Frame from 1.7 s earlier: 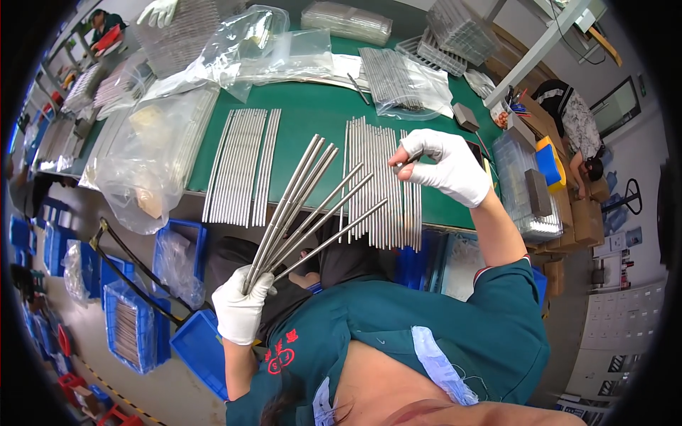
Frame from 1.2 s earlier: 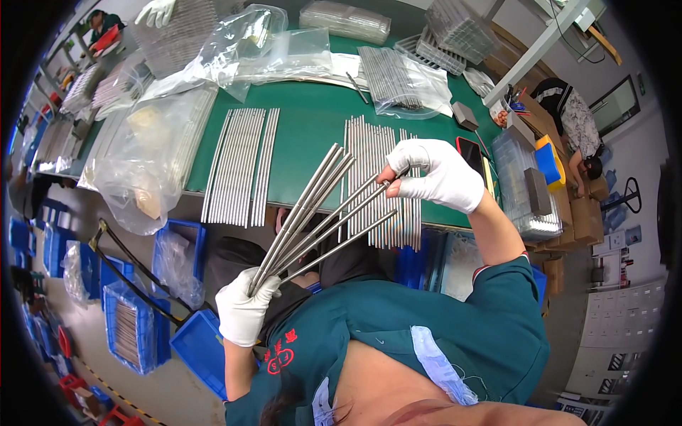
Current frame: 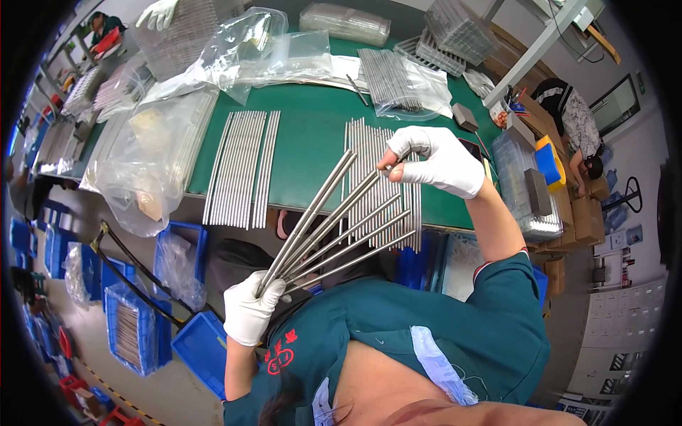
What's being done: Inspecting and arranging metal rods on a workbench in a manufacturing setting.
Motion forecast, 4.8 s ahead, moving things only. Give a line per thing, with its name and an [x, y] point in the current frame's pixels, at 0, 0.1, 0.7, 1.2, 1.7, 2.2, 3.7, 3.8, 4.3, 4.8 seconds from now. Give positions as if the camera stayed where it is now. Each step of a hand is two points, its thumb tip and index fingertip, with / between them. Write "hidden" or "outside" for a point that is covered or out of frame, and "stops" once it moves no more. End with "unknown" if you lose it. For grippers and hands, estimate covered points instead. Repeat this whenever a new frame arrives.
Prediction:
bunch of steel rods: [328, 228] [329, 228] [329, 229] [329, 229] [334, 236] [336, 238] [343, 254] [344, 255] [345, 258] [350, 264]
small metal ring gauge: [388, 169] [386, 173] [384, 179] [385, 179] [388, 190] [387, 181] [374, 175] [374, 175] [380, 183] [389, 192]
right hand: [392, 180]/[387, 166] [390, 184]/[384, 170] [388, 192]/[382, 178] [388, 189]/[381, 176] [391, 197]/[385, 184] [389, 193]/[382, 178] [380, 186]/[374, 170] [380, 189]/[374, 173] [383, 194]/[375, 181] [396, 204]/[392, 190]

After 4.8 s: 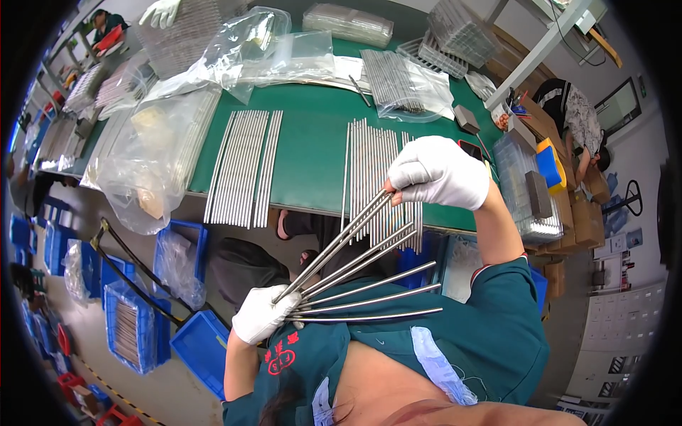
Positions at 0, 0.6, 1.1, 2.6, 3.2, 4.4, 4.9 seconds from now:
bunch of steel rods: [352, 264] [351, 262] [351, 263] [310, 186] [332, 167] hidden hidden
small metal ring gauge: [391, 193] [388, 187] [384, 193] hidden [322, 190] hidden [317, 177]
left hand: [298, 293]/[300, 306] [300, 292]/[302, 307] [300, 292]/[300, 310] [292, 208]/[281, 214] [323, 219]/[323, 219] [272, 209]/[288, 214] [268, 217]/[287, 222]
right hand: [398, 205]/[394, 191] [393, 196]/[387, 180] [390, 203]/[383, 190] [327, 247]/[325, 232] [331, 201]/[327, 195] unknown

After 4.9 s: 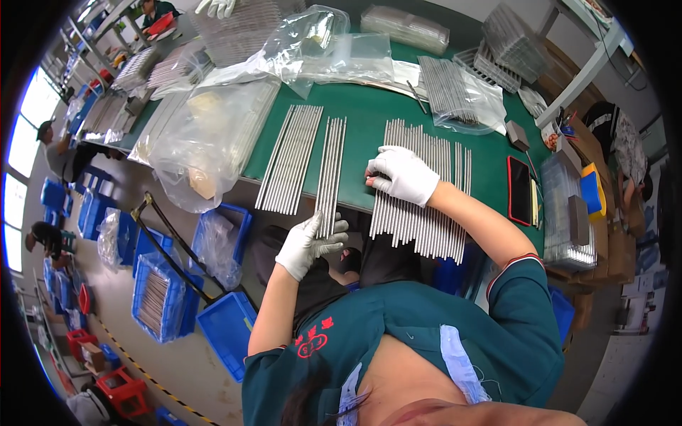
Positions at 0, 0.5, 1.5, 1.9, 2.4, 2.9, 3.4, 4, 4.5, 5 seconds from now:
bunch of steel rods: [330, 176] [330, 178] [342, 206] [349, 207] [355, 209] [361, 211] [367, 218] [373, 220] [375, 231] [379, 233]
small metal ring gauge: [370, 178] [327, 122] [429, 185] [434, 193] [438, 200] [444, 192] [450, 195] [443, 195] [432, 218] [443, 199]
left hand: [319, 211]/[336, 218] [316, 200]/[340, 207] [295, 264]/[294, 267] [297, 267]/[293, 268] [303, 267]/[299, 267] [305, 269]/[301, 268] [310, 272]/[306, 269] [313, 275]/[308, 271] [312, 276]/[309, 274] [316, 280]/[314, 282]
right hand: [371, 182]/[374, 174] [327, 125]/[331, 121] [430, 191]/[421, 179] [435, 206]/[430, 192] [438, 215]/[434, 200] [444, 205]/[443, 187] [446, 206]/[446, 192] [442, 209]/[441, 192] [435, 229]/[436, 213] [443, 212]/[444, 198]

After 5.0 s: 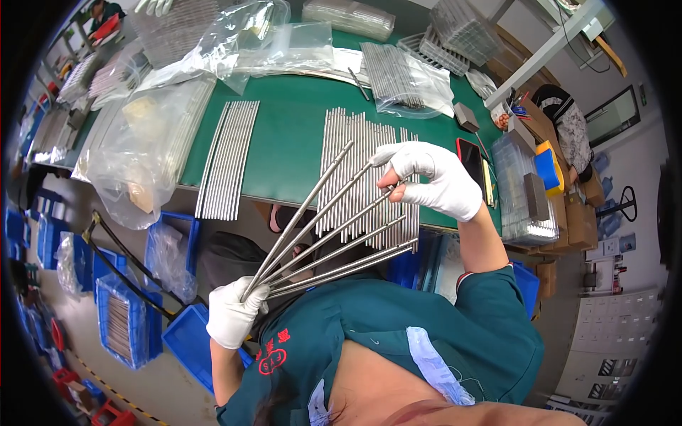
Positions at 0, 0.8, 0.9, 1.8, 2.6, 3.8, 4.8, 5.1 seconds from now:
bunch of steel rods: [324, 233] [333, 241] [333, 242] [341, 253] [292, 195] [304, 138] [294, 224] [288, 219]
small metal ring gauge: [391, 189] [389, 174] [390, 178] [387, 191] hidden [301, 115] [369, 181] [375, 189]
left hand: [266, 287]/[265, 288] [278, 289]/[276, 290] [277, 290]/[275, 291] [286, 292]/[281, 294] [296, 192]/[329, 204] [299, 191]/[316, 206] [258, 277]/[257, 278] [255, 277]/[254, 276]
right hand: [393, 202]/[392, 187] [389, 189]/[386, 170] [390, 192]/[388, 176] [392, 200]/[388, 186] [305, 224]/[278, 196] [312, 109]/[295, 114] [372, 191]/[363, 178] [378, 193]/[373, 179]

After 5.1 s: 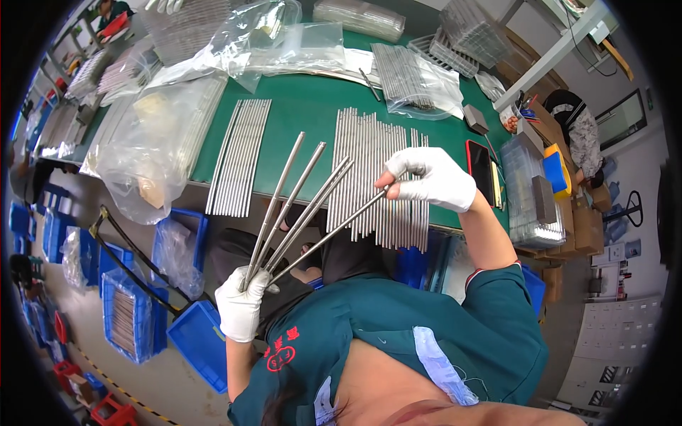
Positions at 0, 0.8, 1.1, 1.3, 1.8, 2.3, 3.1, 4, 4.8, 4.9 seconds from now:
bunch of steel rods: [300, 216] [316, 224] [317, 226] [316, 222] [326, 226] [328, 226] [328, 223] [341, 236] [348, 242] [335, 231]
small metal ring gauge: [387, 189] [382, 192] [388, 198] [390, 188] [386, 173] [388, 182] [380, 178] [392, 185] [418, 119] [424, 105]
left hand: [265, 273]/[264, 273] [272, 280]/[269, 279] [273, 281]/[272, 281] [275, 279]/[277, 281] [277, 281]/[278, 281] [278, 276]/[283, 279] [280, 276]/[276, 272] [287, 283]/[285, 280] [291, 282]/[292, 283] [283, 274]/[288, 279]
right hand: [390, 192]/[385, 178] [387, 199]/[382, 187] [392, 209]/[385, 194] [389, 200]/[380, 187] [395, 170]/[389, 160] [391, 185]/[384, 170] [383, 188]/[382, 175] [394, 198]/[388, 183] [415, 131]/[406, 127] [424, 113]/[416, 112]

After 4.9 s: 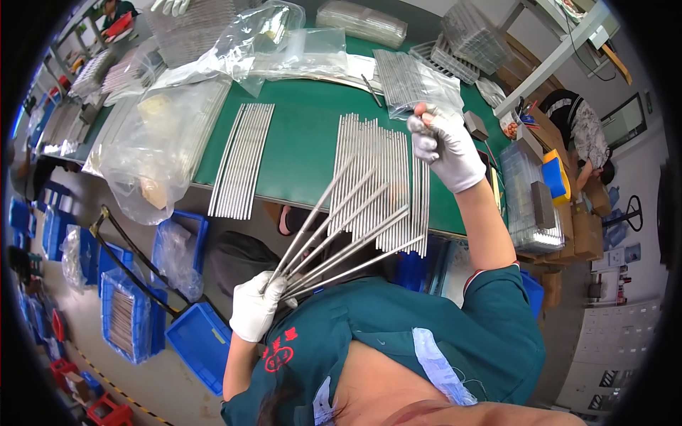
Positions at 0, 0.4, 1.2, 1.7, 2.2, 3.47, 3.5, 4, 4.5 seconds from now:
bunch of steel rods: [336, 234] [353, 207] [307, 171] [324, 179] hidden hidden hidden hidden hidden
small metal ring gauge: [425, 111] hidden hidden hidden hidden [320, 201] [327, 197] [388, 182] [402, 186]
left hand: [284, 276]/[289, 281] [326, 262]/[322, 258] [284, 206]/[305, 206] [306, 227]/[309, 219] [293, 223]/[290, 209] [297, 232]/[290, 214] [288, 233]/[285, 221] [234, 202]/[258, 206] [246, 198]/[271, 205]
right hand: [425, 119]/[417, 117] [345, 201]/[326, 206] [312, 200]/[301, 173] [317, 181]/[324, 169] [315, 173]/[303, 171] [324, 198]/[314, 205] [331, 194]/[320, 199] [389, 186]/[383, 179] [402, 191]/[397, 184]

